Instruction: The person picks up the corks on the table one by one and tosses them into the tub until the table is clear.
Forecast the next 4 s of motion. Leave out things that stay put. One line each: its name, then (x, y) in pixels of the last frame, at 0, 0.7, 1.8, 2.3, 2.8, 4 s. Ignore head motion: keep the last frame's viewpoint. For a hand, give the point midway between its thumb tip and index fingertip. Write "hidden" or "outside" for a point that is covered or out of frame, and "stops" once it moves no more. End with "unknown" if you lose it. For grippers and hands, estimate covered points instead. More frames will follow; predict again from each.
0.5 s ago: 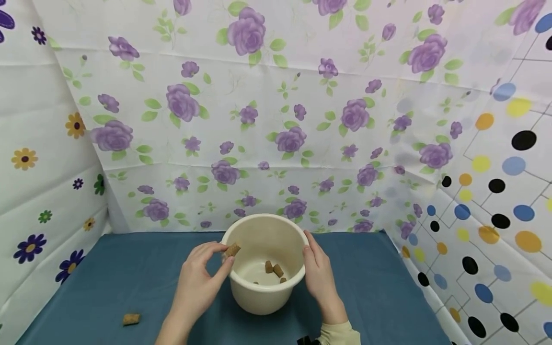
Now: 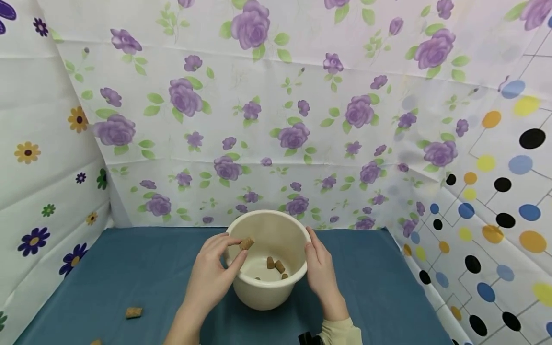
brown cork: (247, 243) (248, 243) (249, 264) stops

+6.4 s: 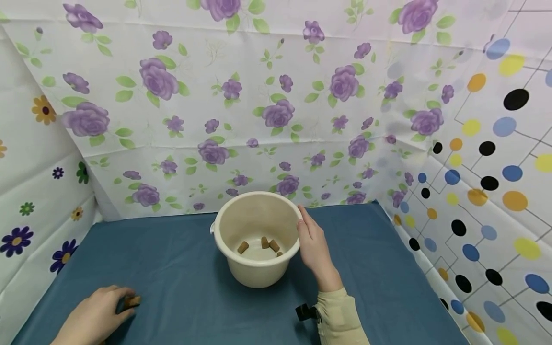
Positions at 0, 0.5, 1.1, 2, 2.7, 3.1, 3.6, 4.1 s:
brown cork: (133, 301) (132, 301) (133, 301) (132, 299) (134, 294) (140, 291) (150, 282) (158, 274)
left hand: (138, 307) (136, 306) (135, 306) (134, 305) (136, 300) (144, 295) (155, 284) (163, 274)

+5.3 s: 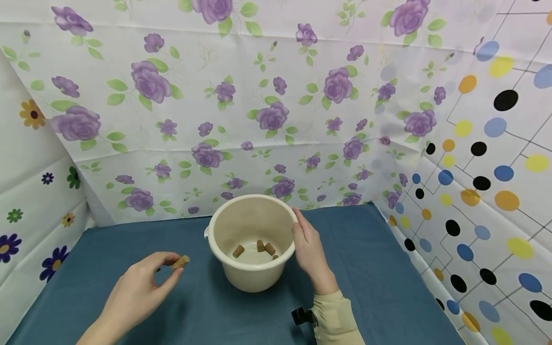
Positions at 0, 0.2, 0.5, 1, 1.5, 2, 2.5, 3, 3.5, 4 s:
brown cork: (181, 262) (184, 258) (192, 251) (202, 247) (216, 238) (227, 234) (234, 229) (242, 225) (245, 225) (234, 257)
left hand: (184, 262) (188, 259) (195, 253) (205, 247) (218, 239) (229, 236) (236, 230) (243, 227) stops

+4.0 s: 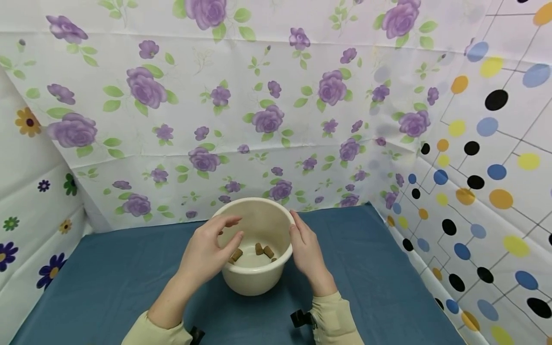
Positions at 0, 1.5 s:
left hand: (241, 226) (212, 237)

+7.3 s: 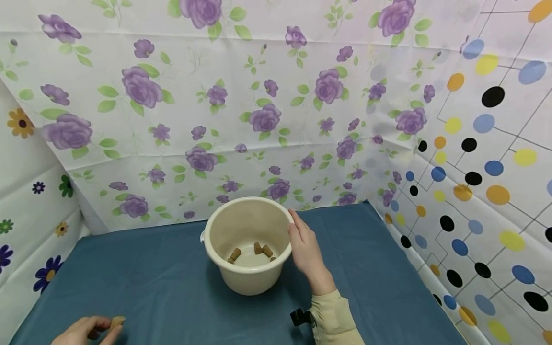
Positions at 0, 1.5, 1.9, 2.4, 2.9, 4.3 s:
brown cork: hidden (178, 267) (192, 258) (214, 248) (230, 241) hidden

